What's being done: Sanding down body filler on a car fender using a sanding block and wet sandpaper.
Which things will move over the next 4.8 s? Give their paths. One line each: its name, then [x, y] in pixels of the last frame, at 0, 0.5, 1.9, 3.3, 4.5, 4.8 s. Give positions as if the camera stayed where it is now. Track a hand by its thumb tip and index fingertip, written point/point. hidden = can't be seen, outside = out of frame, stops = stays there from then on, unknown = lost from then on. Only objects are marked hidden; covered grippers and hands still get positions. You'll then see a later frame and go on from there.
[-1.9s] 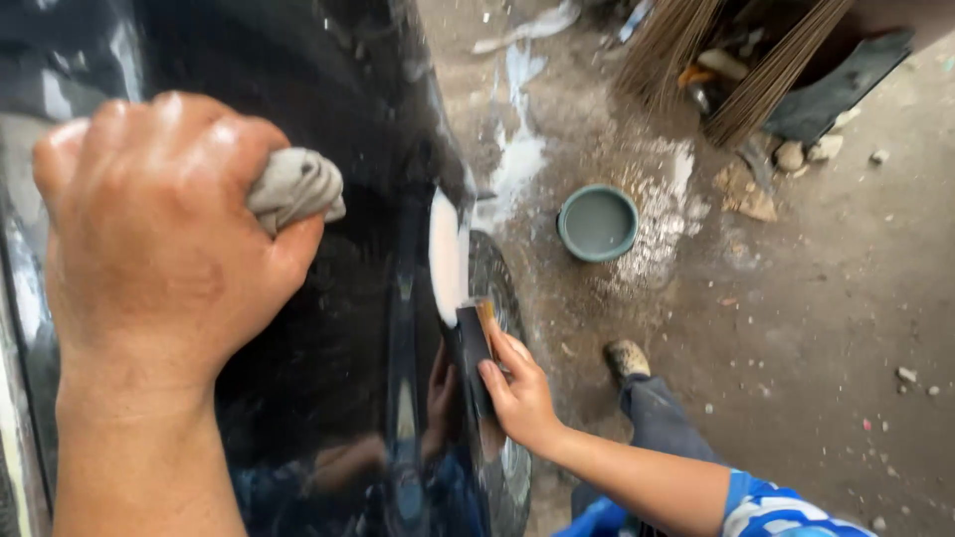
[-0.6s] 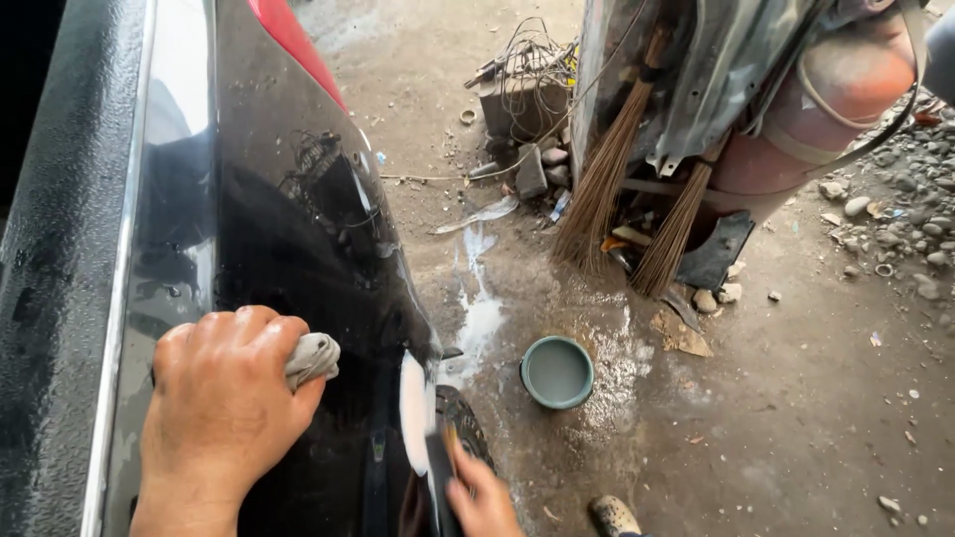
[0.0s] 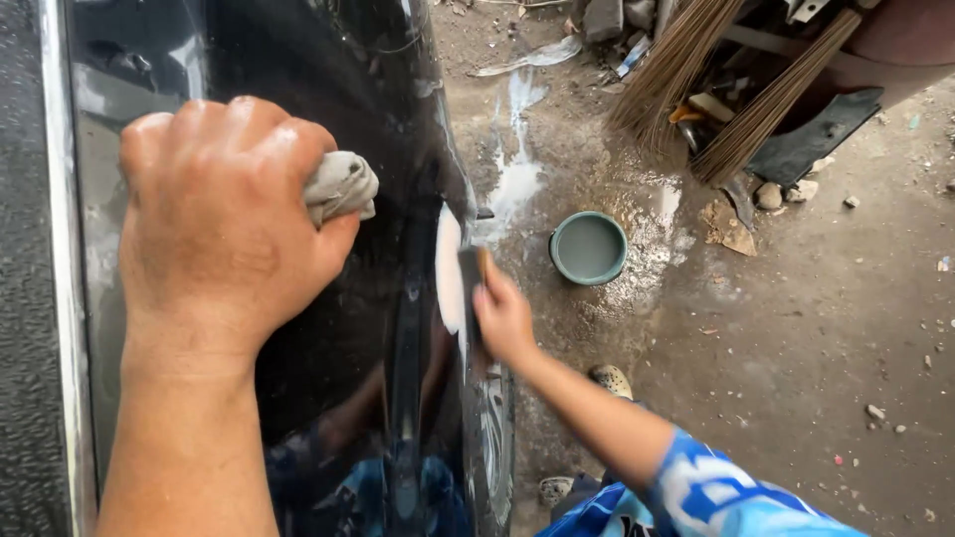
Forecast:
crumpled gray rag: [342, 186] [345, 180] [348, 181] [347, 192] [310, 211] [311, 199]
sanding block wrapped in sandpaper: [473, 279] [480, 244] [482, 228] [476, 251] [488, 262] [481, 339]
left hand: [350, 189]/[318, 164] [353, 182]/[315, 172] [357, 194]/[324, 176] [351, 196]/[312, 176] [265, 212]/[265, 229] [274, 210]/[269, 225]
right hand: [477, 286]/[485, 252] [479, 271]/[487, 238] [482, 252]/[484, 227] [477, 284]/[481, 255] [489, 276]/[495, 246] [486, 348]/[495, 303]

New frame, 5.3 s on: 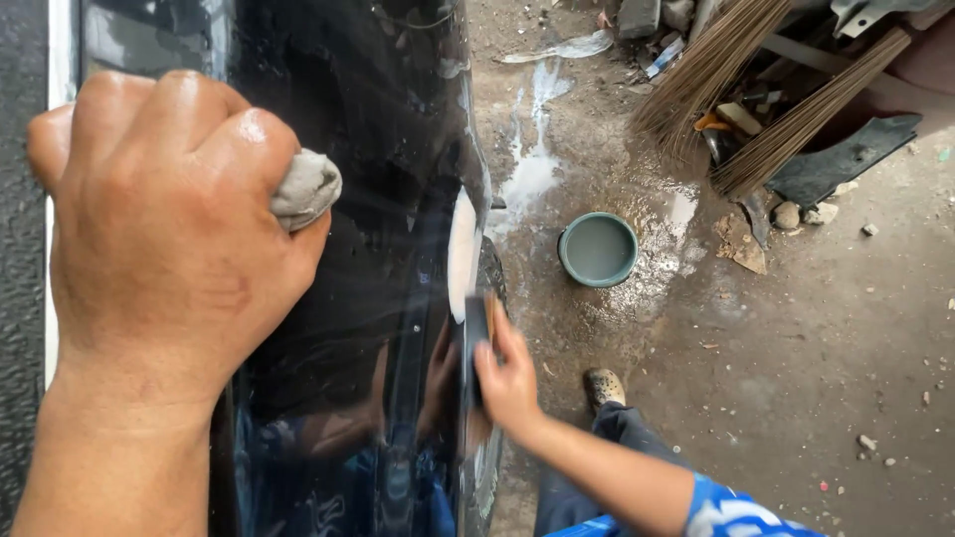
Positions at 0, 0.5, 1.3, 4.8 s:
crumpled gray rag: [306, 188] [294, 195] [257, 197] hidden
sanding block wrapped in sandpaper: [479, 328] [485, 271] [474, 311] [465, 392]
left hand: [257, 196]/[253, 212] [286, 185]/[264, 195] [294, 202]/[245, 200] unknown
right hand: [482, 332]/[497, 292] [484, 287]/[496, 250] [478, 319]/[494, 277] [464, 425]/[486, 376]

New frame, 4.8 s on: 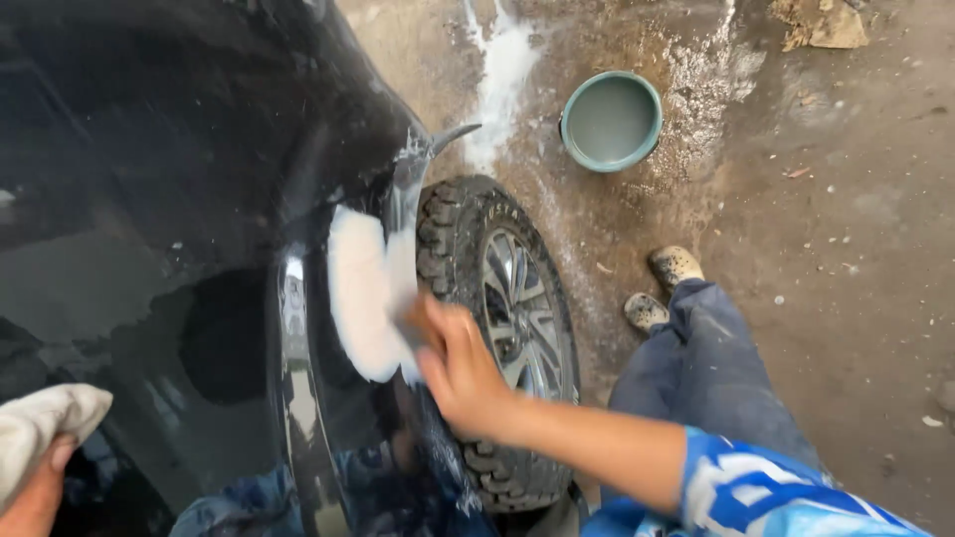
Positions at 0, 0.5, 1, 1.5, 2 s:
crumpled gray rag: hidden hidden [70, 356] [89, 357] [93, 367]
sanding block wrapped in sandpaper: [416, 325] [451, 366] [431, 330] [430, 295] [429, 252]
right hand: [427, 355]/[433, 305] [459, 396]/[462, 348] [431, 351]/[437, 301] [429, 315]/[441, 268] [428, 271]/[444, 225]

